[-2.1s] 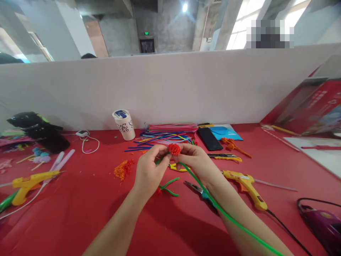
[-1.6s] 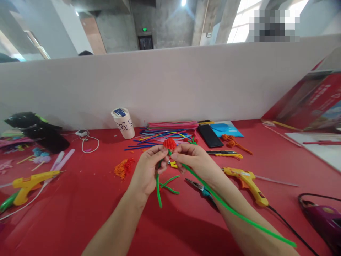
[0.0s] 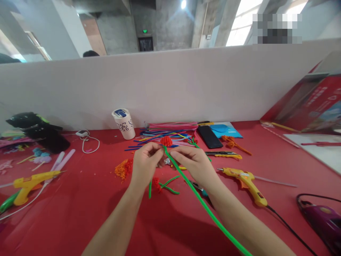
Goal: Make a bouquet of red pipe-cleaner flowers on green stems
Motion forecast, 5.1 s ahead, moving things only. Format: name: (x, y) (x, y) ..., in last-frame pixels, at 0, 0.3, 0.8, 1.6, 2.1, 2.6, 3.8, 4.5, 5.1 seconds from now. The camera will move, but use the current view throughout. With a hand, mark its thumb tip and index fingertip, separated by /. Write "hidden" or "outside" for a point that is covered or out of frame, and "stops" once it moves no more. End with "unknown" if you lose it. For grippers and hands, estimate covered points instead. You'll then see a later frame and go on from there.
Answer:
red pipe-cleaner flower with green stem: (166, 143) (172, 147) (176, 145) (171, 144) (173, 147) (169, 143) (191, 208) (194, 240) (177, 171)
long green pipe cleaner: (205, 206) (211, 206) (180, 203) (136, 194) (127, 147) (111, 189) outside outside (127, 230)
left hand: (164, 151)/(163, 154) (171, 153)/(169, 155) (173, 158)/(175, 155) (165, 152)/(166, 160) (169, 149)/(173, 162) (165, 150)/(166, 159) (179, 224)/(186, 218) (185, 247)/outside (167, 179)/(170, 189)
right hand: (171, 154)/(168, 158) (171, 153)/(171, 151) (174, 149)/(178, 154) (172, 151)/(173, 154) (172, 153)/(173, 156) (172, 151)/(173, 151) (189, 227)/(187, 214) outside (171, 178)/(172, 176)

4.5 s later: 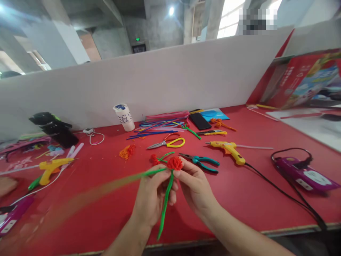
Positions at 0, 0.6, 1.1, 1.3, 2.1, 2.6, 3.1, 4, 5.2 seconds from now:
red pipe-cleaner flower with green stem: (174, 165) (163, 130) (162, 119) (162, 121) (164, 119) (169, 125) (160, 119) (155, 119) (180, 138)
long green pipe cleaner: (109, 187) (130, 166) (132, 149) (146, 153) (122, 135) (148, 121) (168, 137) (162, 145) (149, 118)
left hand: (169, 170)/(173, 178) (157, 136)/(159, 142) (157, 127)/(160, 132) (157, 129)/(160, 135) (161, 125)/(163, 132) (163, 129)/(163, 132) (155, 126)/(156, 130) (151, 127)/(152, 129) (167, 142)/(169, 145)
right hand: (173, 171)/(173, 172) (158, 133)/(160, 134) (160, 124)/(163, 126) (159, 124)/(160, 126) (162, 125)/(164, 126) (160, 129)/(156, 127) (160, 127)/(161, 129) (159, 129)/(157, 127) (170, 129)/(166, 123)

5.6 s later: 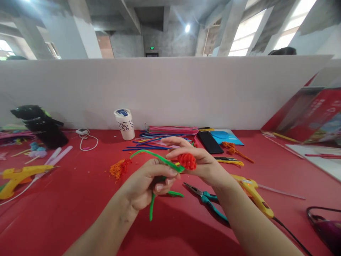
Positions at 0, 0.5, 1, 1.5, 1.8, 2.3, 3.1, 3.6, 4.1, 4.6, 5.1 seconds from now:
red pipe-cleaner flower with green stem: (186, 162) (185, 160) (171, 146) (176, 150) (179, 147) (178, 148) (174, 145) (179, 149) (175, 146) (177, 147) (174, 144)
long green pipe cleaner: (157, 156) (171, 156) (199, 203) (189, 189) (197, 206) (196, 209) (90, 202) (145, 146) (84, 149) (148, 153) (99, 154)
left hand: (177, 174)/(170, 180) (176, 168)/(172, 174) (162, 155)/(162, 161) (168, 158)/(167, 162) (168, 162)/(174, 156) (168, 167)/(172, 161) (163, 155)/(166, 157) (169, 156)/(171, 165) (165, 155)/(167, 163) (170, 158)/(172, 167) (166, 155)/(168, 161)
right hand: (181, 166)/(170, 160) (177, 164)/(175, 163) (167, 160)/(171, 165) (169, 155)/(171, 154) (173, 152)/(174, 152) (171, 155)/(175, 155) (171, 154)/(174, 156) (173, 155)/(173, 159) (171, 154)/(173, 157) (174, 155)/(174, 160) (172, 153)/(174, 157)

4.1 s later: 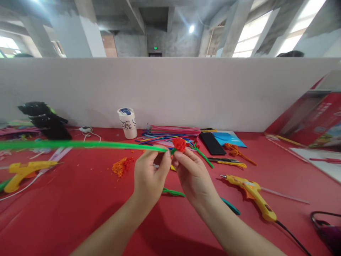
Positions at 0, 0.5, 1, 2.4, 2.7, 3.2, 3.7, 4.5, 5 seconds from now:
red pipe-cleaner flower with green stem: (179, 145) (181, 146) (178, 143) (184, 145) (184, 145) (184, 147) (187, 147) (188, 147) (193, 153)
long green pipe cleaner: (91, 144) (152, 151) (105, 150) (107, 182) (142, 146) (96, 149) (153, 147) (149, 141) (155, 146)
left hand: (169, 153)/(171, 161) (174, 156)/(176, 165) (170, 154)/(172, 160) (173, 159)/(178, 161) (175, 157)/(179, 163) (172, 156)/(176, 159) (174, 158)/(176, 166) (175, 155)/(178, 166) (180, 162)/(184, 175)
right hand: (175, 153)/(178, 156) (178, 153)/(178, 159) (176, 152)/(179, 156) (178, 151)/(181, 156) (179, 153)/(179, 159) (176, 151)/(177, 149) (181, 154)/(180, 158) (179, 151)/(178, 157) (186, 162)/(184, 163)

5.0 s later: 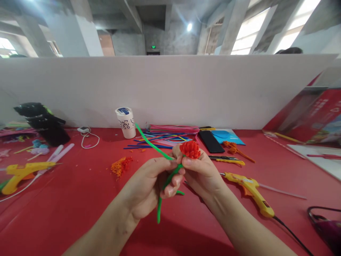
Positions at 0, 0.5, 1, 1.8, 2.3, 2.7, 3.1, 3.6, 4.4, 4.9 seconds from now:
red pipe-cleaner flower with green stem: (190, 151) (182, 143) (184, 143) (185, 142) (178, 140) (186, 140) (183, 144) (188, 141) (183, 139) (180, 139)
long green pipe cleaner: (152, 145) (92, 180) (154, 147) (130, 149) (105, 121) (130, 140) (153, 147) (121, 146) (124, 146) (142, 145)
left hand: (178, 161)/(181, 173) (171, 155)/(177, 159) (174, 156)/(176, 164) (173, 152)/(177, 161) (169, 149)/(168, 163) (172, 148)/(178, 159) (175, 154)/(176, 165) (173, 152)/(175, 163) (172, 152)/(178, 158) (170, 151)/(172, 159)
right hand: (182, 160)/(181, 161) (175, 150)/(176, 151) (177, 152)/(178, 158) (179, 148)/(177, 153) (174, 148)/(174, 153) (179, 147)/(176, 152) (177, 152)/(177, 157) (177, 148)/(178, 154) (177, 150)/(178, 155) (174, 150)/(174, 155)

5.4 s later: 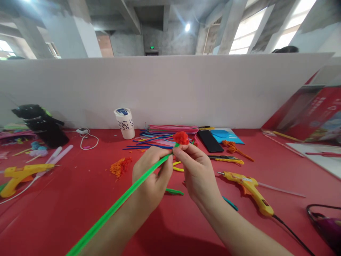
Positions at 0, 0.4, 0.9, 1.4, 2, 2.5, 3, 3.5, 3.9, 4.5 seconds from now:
red pipe-cleaner flower with green stem: (181, 139) (183, 138) (178, 138) (181, 138) (180, 140) (182, 139) (184, 140) (190, 142) (184, 140) (185, 137)
long green pipe cleaner: (125, 196) (151, 148) (130, 133) (143, 134) (140, 132) (161, 146) (135, 122) (155, 139) (155, 140) (128, 133)
left hand: (169, 157)/(173, 157) (171, 152)/(176, 161) (169, 151)/(170, 162) (172, 151)/(178, 163) (167, 150)/(168, 162) (170, 151)/(175, 159) (167, 153)/(169, 162) (171, 154)/(177, 164) (173, 155)/(175, 163) (171, 152)/(176, 162)
right hand: (174, 149)/(177, 154) (176, 150)/(176, 156) (172, 148)/(176, 155) (177, 150)/(179, 157) (171, 151)/(173, 153) (176, 151)/(176, 157) (174, 151)/(176, 153) (178, 155)/(177, 157) (175, 153)/(176, 158) (175, 150)/(177, 156)

